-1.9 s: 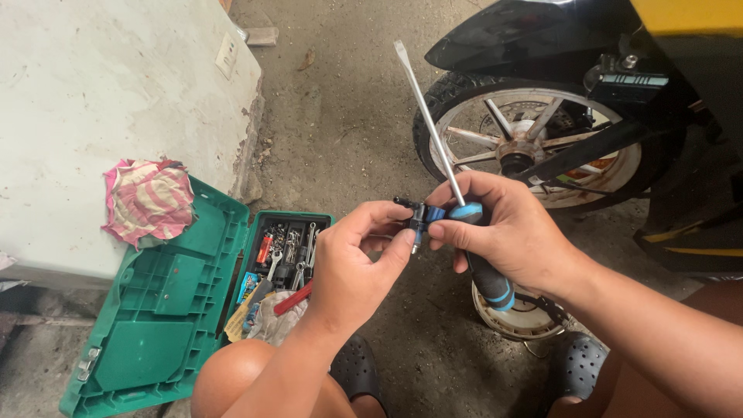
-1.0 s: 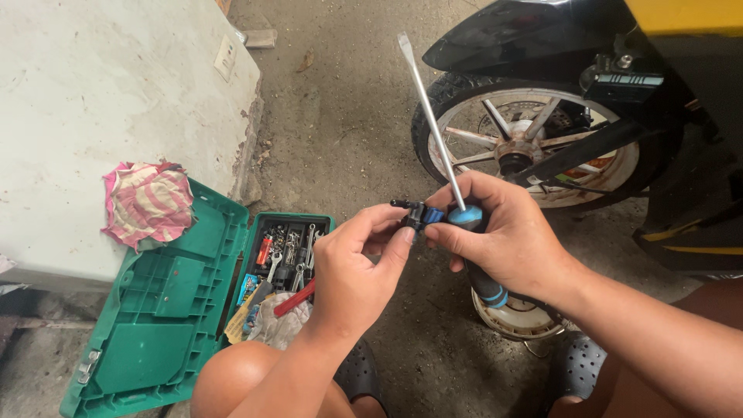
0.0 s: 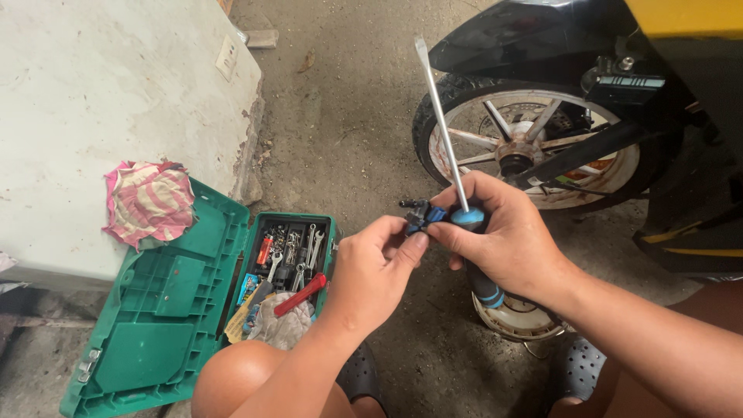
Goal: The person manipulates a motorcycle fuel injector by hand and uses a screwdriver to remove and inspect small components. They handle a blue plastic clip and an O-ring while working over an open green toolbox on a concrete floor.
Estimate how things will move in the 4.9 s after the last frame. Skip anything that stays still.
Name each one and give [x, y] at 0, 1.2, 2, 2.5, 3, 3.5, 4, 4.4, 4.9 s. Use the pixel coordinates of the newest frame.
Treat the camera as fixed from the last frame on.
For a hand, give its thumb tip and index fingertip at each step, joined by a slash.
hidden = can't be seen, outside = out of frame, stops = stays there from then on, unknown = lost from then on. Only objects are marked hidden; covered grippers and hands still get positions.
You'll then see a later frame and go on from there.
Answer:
black and blue fuel injector: [421, 216] [332, 188] [334, 186] [339, 189] [342, 196] [340, 194] [345, 198] stops
flathead screwdriver with blue and black handle: [460, 190] [443, 252] [445, 248] [448, 245] [438, 253] [428, 256] [442, 237] stops
left hand: [424, 237]/[415, 238] [335, 204]/[355, 195] [337, 206]/[358, 198] [335, 206]/[359, 208] [344, 212]/[350, 218] [337, 210]/[343, 221] [336, 211]/[334, 221] [343, 213]/[338, 225] [344, 212]/[337, 224]
right hand: [434, 230]/[437, 210] [439, 267]/[399, 207] [445, 265]/[402, 208] [443, 260]/[406, 207] [439, 272]/[402, 222] [429, 275]/[399, 223] [446, 259]/[408, 206] [454, 261]/[412, 207] [462, 254]/[418, 212]

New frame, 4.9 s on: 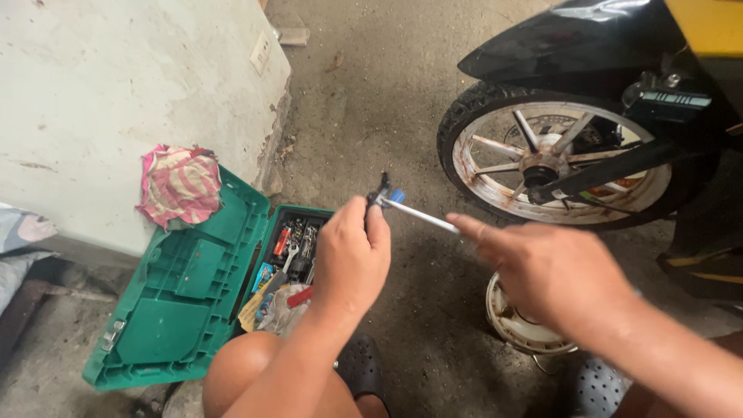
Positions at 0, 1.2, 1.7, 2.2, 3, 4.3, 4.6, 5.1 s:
black and blue fuel injector: [382, 195] [379, 192] [362, 185] [339, 191] [341, 192] [353, 186] [360, 185] [354, 183]
flathead screwdriver with blue and black handle: [476, 237] [482, 238] [476, 237] [474, 233] [458, 251] [454, 258] [452, 263] [450, 254]
left hand: [376, 207]/[368, 219] [377, 207]/[370, 201] [361, 201]/[371, 190] [347, 205]/[354, 184] [343, 208]/[355, 203] [350, 199]/[369, 198] [356, 199]/[373, 199] [351, 197]/[365, 200]
right hand: [493, 260]/[451, 213] [525, 278]/[476, 211] [512, 282]/[467, 213] [513, 266]/[471, 215] [481, 301]/[449, 223] [469, 309]/[451, 236] [461, 319]/[450, 253] [460, 303]/[443, 236]

